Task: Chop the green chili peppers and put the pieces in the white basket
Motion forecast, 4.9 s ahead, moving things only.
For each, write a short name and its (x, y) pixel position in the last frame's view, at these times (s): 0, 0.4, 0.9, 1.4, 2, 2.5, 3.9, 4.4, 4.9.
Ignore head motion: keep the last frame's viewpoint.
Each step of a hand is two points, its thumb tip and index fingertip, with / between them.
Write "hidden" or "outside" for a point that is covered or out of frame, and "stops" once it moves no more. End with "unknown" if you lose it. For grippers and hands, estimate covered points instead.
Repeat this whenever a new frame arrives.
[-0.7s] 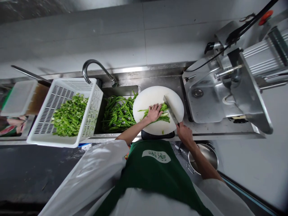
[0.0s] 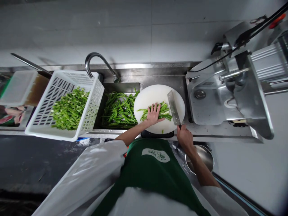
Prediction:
steel cleaver with black handle: (174, 109) (168, 110) (166, 107) (162, 105) (159, 104) (156, 107) (148, 107) (145, 109) (145, 107)
left hand: (165, 118)/(160, 105) (163, 117)/(161, 107) (162, 117)/(157, 105) (161, 116)/(156, 105) (157, 120)/(152, 105) (155, 120)/(150, 106) (147, 116)/(144, 107) (145, 115)/(142, 107) (138, 113)/(135, 106)
right hand: (177, 127)/(180, 129) (172, 125)/(174, 126) (172, 124)/(174, 126) (167, 119)/(170, 120) (163, 120)/(166, 120) (160, 122)/(162, 123) (154, 122)/(157, 123) (151, 123)/(154, 123) (151, 121)/(154, 122)

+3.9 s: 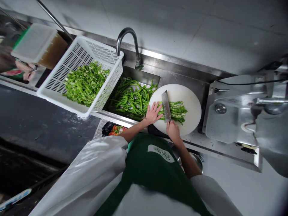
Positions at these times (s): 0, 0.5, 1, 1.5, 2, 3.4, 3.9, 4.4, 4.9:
steel cleaver with black handle: (166, 106) (162, 107) (164, 105) (159, 107) (155, 106) (189, 120) (187, 122) (181, 116) (98, 95)
bunch of green chili peppers: (171, 112) (171, 112) (171, 111) (172, 111) (171, 111) (176, 110) (183, 109) (182, 106) (84, 78)
left hand: (162, 114)/(161, 105) (159, 113)/(159, 104) (154, 109)/(153, 100) (156, 108)/(154, 101) (151, 111)/(149, 104) (183, 121)/(179, 108) (191, 123)/(191, 115) (187, 119)/(188, 109) (97, 84)/(88, 73)
right hand: (169, 123)/(170, 124) (165, 122)/(167, 124) (166, 121)/(168, 122) (164, 121)/(165, 123) (159, 122)/(160, 123) (184, 131)/(186, 136) (180, 132)/(180, 134) (173, 128)/(173, 132) (100, 106)/(105, 108)

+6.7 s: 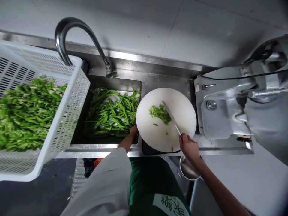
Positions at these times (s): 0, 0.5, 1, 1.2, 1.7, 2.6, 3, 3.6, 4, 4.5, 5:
steel cleaver with black handle: (172, 118) (189, 152) (184, 141) (181, 136) (167, 123) outside (155, 119) (162, 122) stops
small pile of chopped green chili: (160, 113) (160, 113) (164, 118) (168, 120) (165, 118) hidden hidden hidden hidden hidden hidden
right hand: (180, 136)/(182, 137) (186, 171)/(187, 181) unknown

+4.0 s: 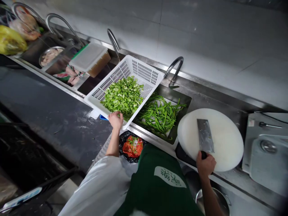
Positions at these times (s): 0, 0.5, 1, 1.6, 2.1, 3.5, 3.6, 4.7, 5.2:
steel cleaver with black handle: (205, 136) (205, 136) (205, 136) (207, 138) (205, 136) (212, 138) stops
bunch of green chili peppers: hidden hidden hidden hidden (161, 123) (183, 113) (182, 112) (182, 123) (174, 123)
left hand: (120, 113)/(121, 113) (120, 113)/(121, 113) (159, 125)/(161, 124) (160, 127)/(162, 126) (161, 129)/(161, 127) (184, 108)/(178, 105) (184, 109)/(180, 106) (181, 126)/(182, 121) (185, 128)/(180, 123)
right hand: (200, 151)/(205, 153) (200, 151)/(205, 153) (200, 151)/(205, 154) (200, 153)/(207, 156) (199, 152)/(204, 154) (187, 108)/(184, 108) (187, 108)/(184, 107) (186, 115)/(186, 116) (183, 114)/(177, 115)

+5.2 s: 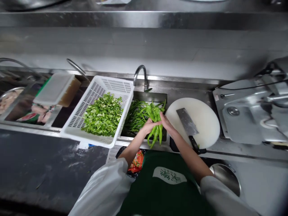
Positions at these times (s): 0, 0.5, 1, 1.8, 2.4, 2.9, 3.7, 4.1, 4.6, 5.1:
steel cleaver with black handle: (188, 122) (192, 121) (229, 122) (230, 126) (222, 132) (221, 130) (230, 132) (235, 126) (225, 119) (217, 117)
bunch of green chili peppers: (155, 122) (163, 113) (190, 120) stops
left hand: (164, 123)/(161, 120) (164, 120)/(164, 111) (198, 125)/(193, 114) (195, 128)/(195, 127) (195, 129)/(196, 129) (196, 128)/(195, 126) (194, 123)/(196, 122) (196, 120)/(197, 121) (196, 118)/(195, 116) (198, 118)/(197, 118)
right hand: (160, 112)/(157, 114) (194, 143)/(193, 133) (220, 138)/(217, 137) (229, 143)/(226, 143) (229, 150)/(226, 151) (228, 148)/(225, 148) (233, 151)/(229, 151) (233, 143)/(229, 144) (225, 135)/(221, 135) (220, 134)/(217, 134)

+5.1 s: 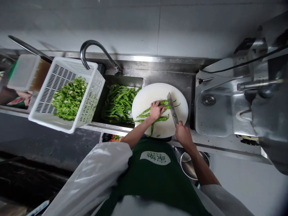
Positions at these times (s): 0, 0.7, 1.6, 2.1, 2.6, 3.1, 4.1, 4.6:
steel cleaver with black handle: (172, 109) (172, 106) (184, 121) (182, 125) (175, 125) (172, 126) (186, 127) (195, 134)
left hand: (165, 107)/(165, 107) (165, 108)/(164, 107) (164, 123)/(164, 119) (160, 116)/(161, 111) (160, 120)/(161, 118) (162, 119)/(163, 115) (166, 118)/(168, 116) (172, 105)/(176, 103)
right hand: (177, 126)/(177, 125) (177, 122)/(177, 123) (188, 140)/(187, 142) (186, 146)/(185, 147) (182, 146)/(181, 148) (178, 142)/(178, 144) (188, 147)/(187, 149) (193, 152)/(191, 154)

